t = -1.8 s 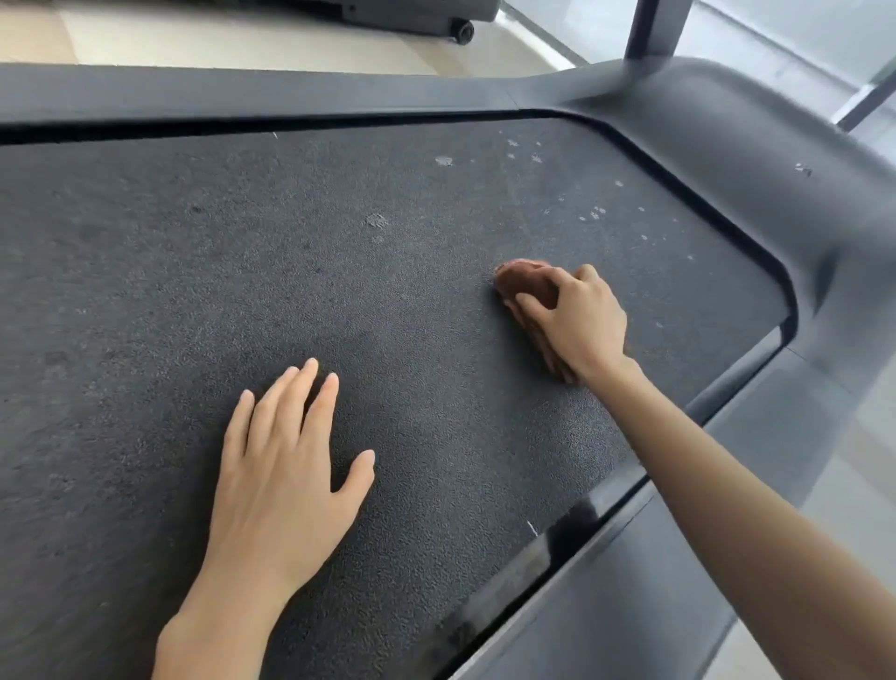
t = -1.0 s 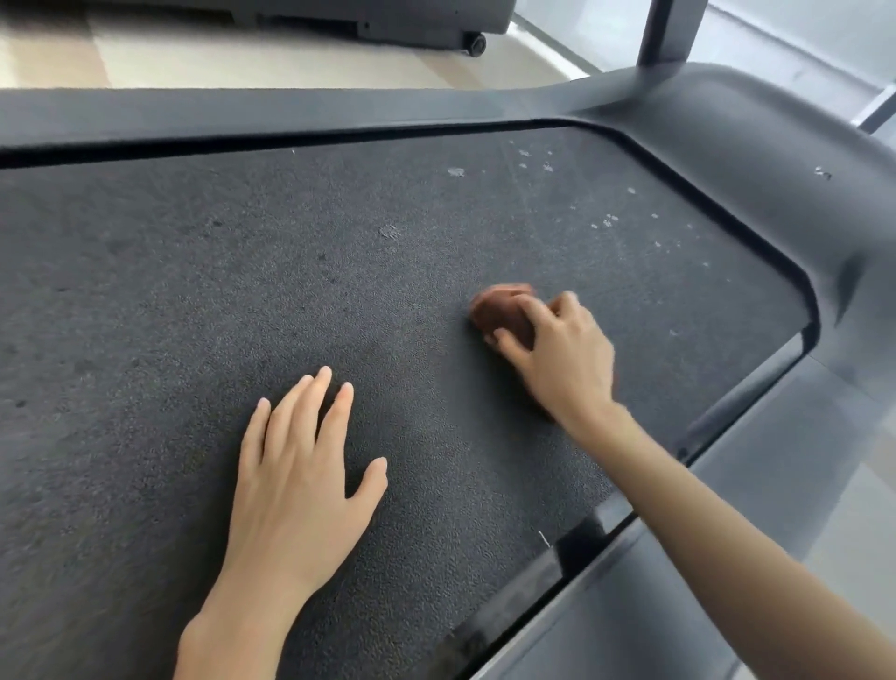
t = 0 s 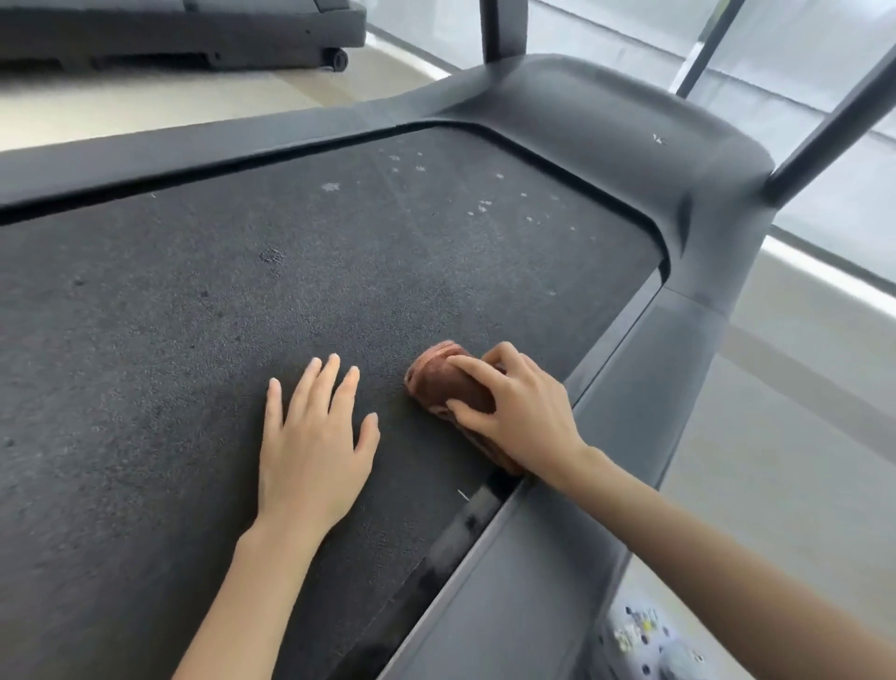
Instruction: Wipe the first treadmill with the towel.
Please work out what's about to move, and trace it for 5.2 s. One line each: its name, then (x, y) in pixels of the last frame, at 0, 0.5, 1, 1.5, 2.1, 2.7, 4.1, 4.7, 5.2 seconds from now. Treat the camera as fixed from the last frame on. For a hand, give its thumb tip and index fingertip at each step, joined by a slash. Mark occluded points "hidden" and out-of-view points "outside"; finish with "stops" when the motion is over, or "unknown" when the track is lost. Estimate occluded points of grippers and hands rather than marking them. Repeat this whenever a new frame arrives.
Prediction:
folded reddish-brown towel: (459, 393) (526, 321) (599, 247) (582, 263) (607, 246) (567, 192) (580, 224) (490, 294) (397, 285)
left hand: (371, 415)/(350, 366) (418, 377)/(386, 340) (517, 301)/(497, 264) (533, 306)/(505, 283) (536, 300)/(511, 279) (541, 293)/(521, 273) (461, 329)/(406, 330) (406, 395)/(353, 375) (306, 481)/(249, 430)
right hand: (450, 404)/(455, 363) (512, 331)/(519, 301) (592, 246)/(604, 231) (580, 269)/(580, 247) (602, 249)/(604, 230) (561, 191)/(573, 182) (577, 226)/(584, 214) (498, 304)/(488, 284) (391, 299)/(395, 271)

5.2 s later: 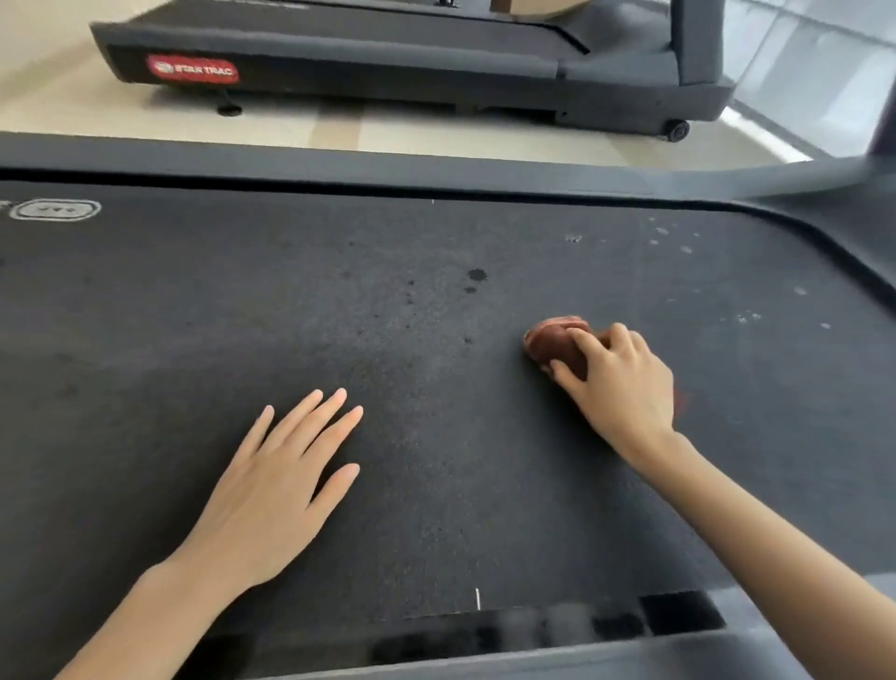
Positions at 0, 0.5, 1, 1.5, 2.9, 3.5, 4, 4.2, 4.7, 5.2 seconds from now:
folded reddish-brown towel: (567, 352) (317, 382) (59, 425) outside outside outside outside outside hidden hidden
left hand: (349, 463)/(357, 397) (57, 490)/(106, 412) outside outside outside outside outside outside unknown
right hand: (551, 361)/(574, 338) (309, 407)/(323, 365) (43, 453)/(62, 400) outside outside outside outside outside unknown

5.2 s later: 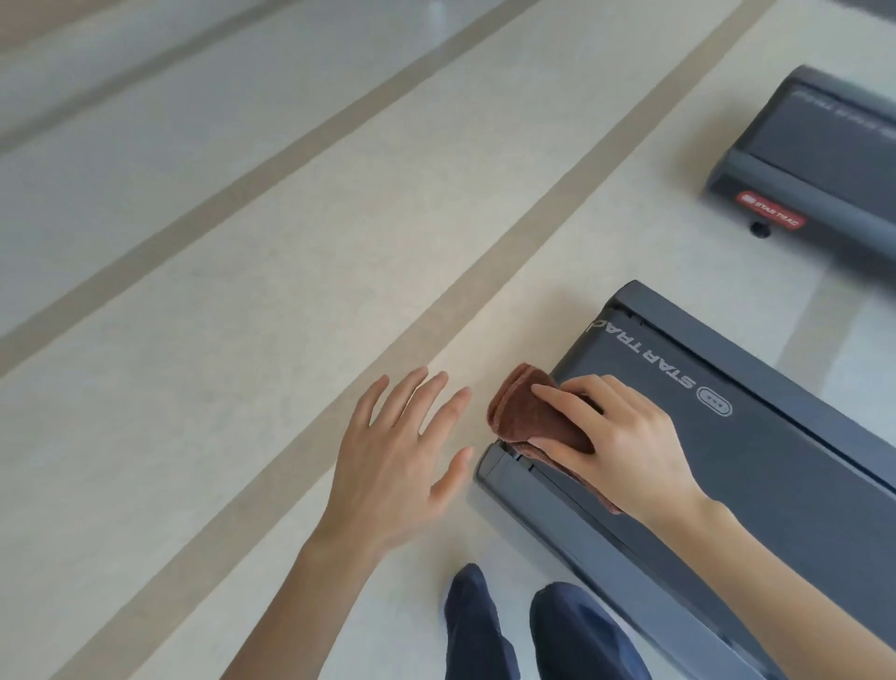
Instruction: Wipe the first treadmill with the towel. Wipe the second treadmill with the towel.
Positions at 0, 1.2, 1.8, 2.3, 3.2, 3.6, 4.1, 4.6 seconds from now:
folded reddish-brown towel: (542, 419) (631, 186) (592, 55) (686, 61) outside outside (887, 63) (819, 170)
left hand: (465, 442)/(459, 397) (562, 118)/(584, 117) (572, 5)/(607, 24) outside/(718, 13) outside outside outside outside
right hand: (539, 423)/(543, 388) (619, 180)/(649, 177) (579, 44)/(613, 59) (674, 56)/(705, 63) outside outside outside/(894, 76) (826, 167)/(822, 183)

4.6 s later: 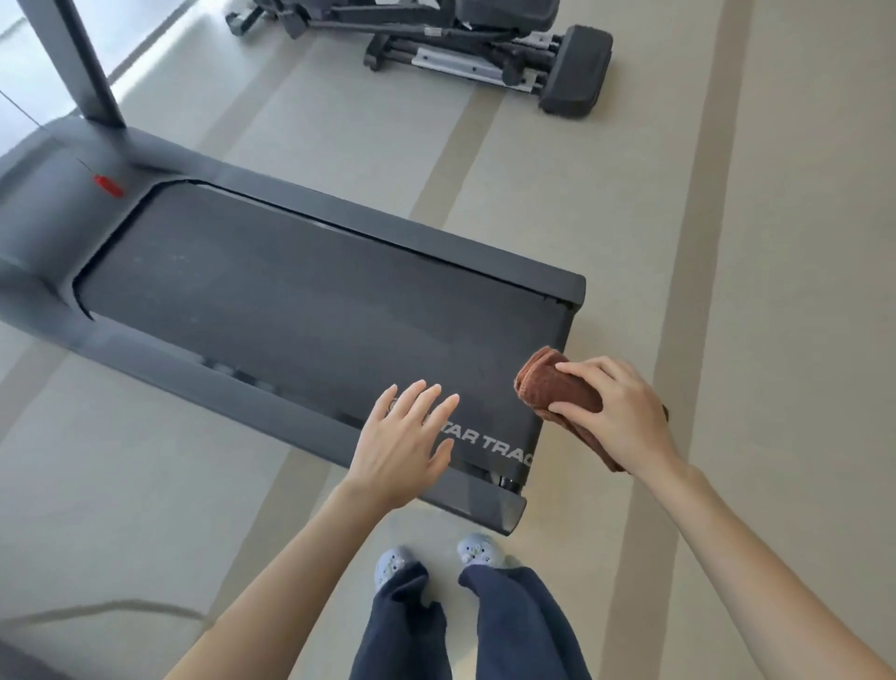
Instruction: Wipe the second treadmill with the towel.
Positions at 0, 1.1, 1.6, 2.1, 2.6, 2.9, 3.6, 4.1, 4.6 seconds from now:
folded reddish-brown towel: (564, 393) (479, 426) (503, 353) (476, 438) (507, 391) (509, 412) (513, 344) (471, 359) (467, 336)
left hand: (446, 443)/(448, 401) (449, 406)/(453, 388) (448, 406)/(453, 388) (448, 406)/(451, 388) (448, 407)/(451, 389) (448, 407)/(452, 388) (448, 407)/(451, 388) (447, 406)/(452, 389) (396, 390)/(387, 372)
right hand: (553, 406)/(560, 369) (471, 432)/(479, 422) (495, 354)/(505, 345) (467, 445)/(474, 433) (499, 394)/(506, 384) (500, 417)/(510, 406) (506, 345)/(515, 334) (464, 364)/(471, 352) (463, 337)/(473, 327)

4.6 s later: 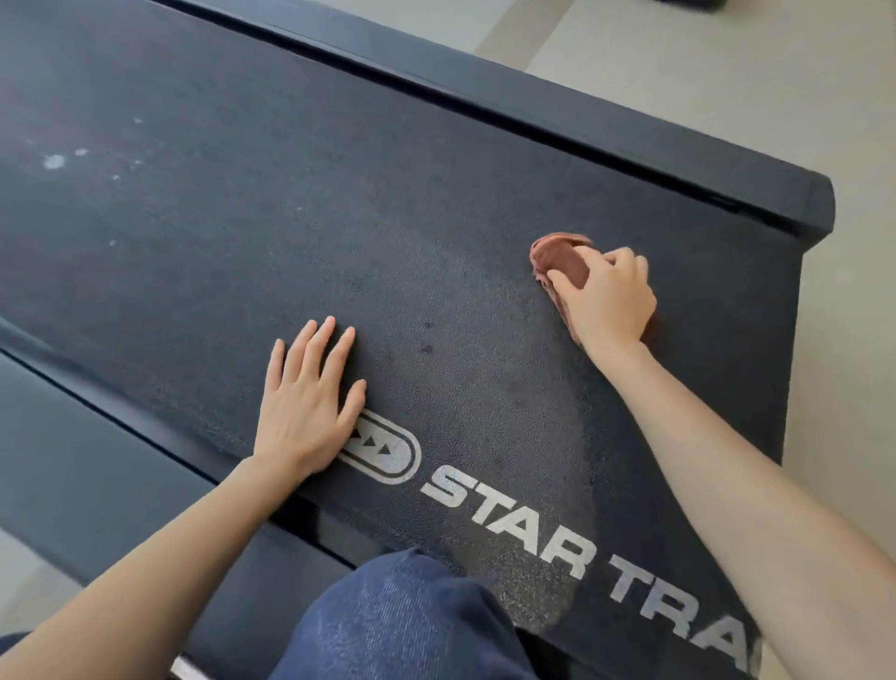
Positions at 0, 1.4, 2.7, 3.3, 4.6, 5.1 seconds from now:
folded reddish-brown towel: (566, 269) (435, 462) (490, 260) (419, 240) (385, 338) (300, 443)
left hand: (361, 380)/(346, 331) (355, 393)/(351, 344) (268, 352)/(311, 295) (229, 333)/(264, 285) stops
right hand: (557, 267)/(581, 249) (415, 475)/(426, 435) (477, 246)/(517, 237) (406, 231)/(435, 211) (372, 345)/(388, 308) (295, 453)/(297, 414)

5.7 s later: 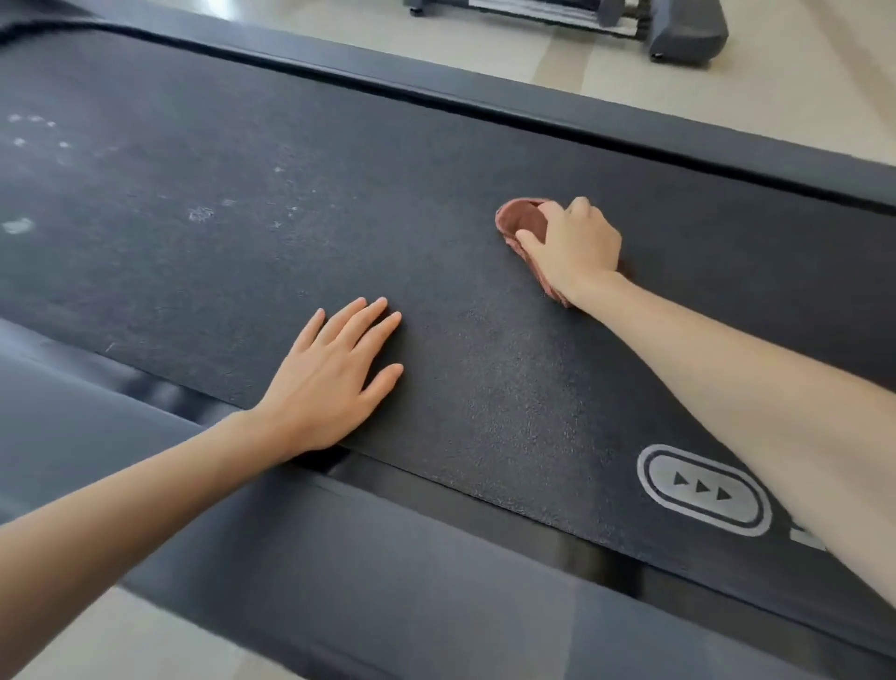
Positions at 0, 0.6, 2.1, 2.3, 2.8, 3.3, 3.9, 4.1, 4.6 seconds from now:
folded reddish-brown towel: (532, 234) (504, 239) (411, 246) (302, 321) (383, 213) (293, 231) (281, 217) (257, 173) (282, 167)
left hand: (398, 362)/(398, 308) (338, 358)/(332, 308) (259, 333)/(258, 279) (241, 313)/(240, 264) (139, 306)/(147, 263) (95, 322)/(97, 275) (81, 320)/(101, 278) (81, 320)/(98, 275) (94, 321)/(97, 274)
right hand: (524, 223)/(550, 205) (494, 234)/(509, 207) (398, 239)/(427, 216) (295, 334)/(300, 290) (367, 202)/(398, 180) (279, 230)/(287, 199) (268, 221)/(276, 189) (243, 167)/(273, 149) (266, 160)/(284, 136)

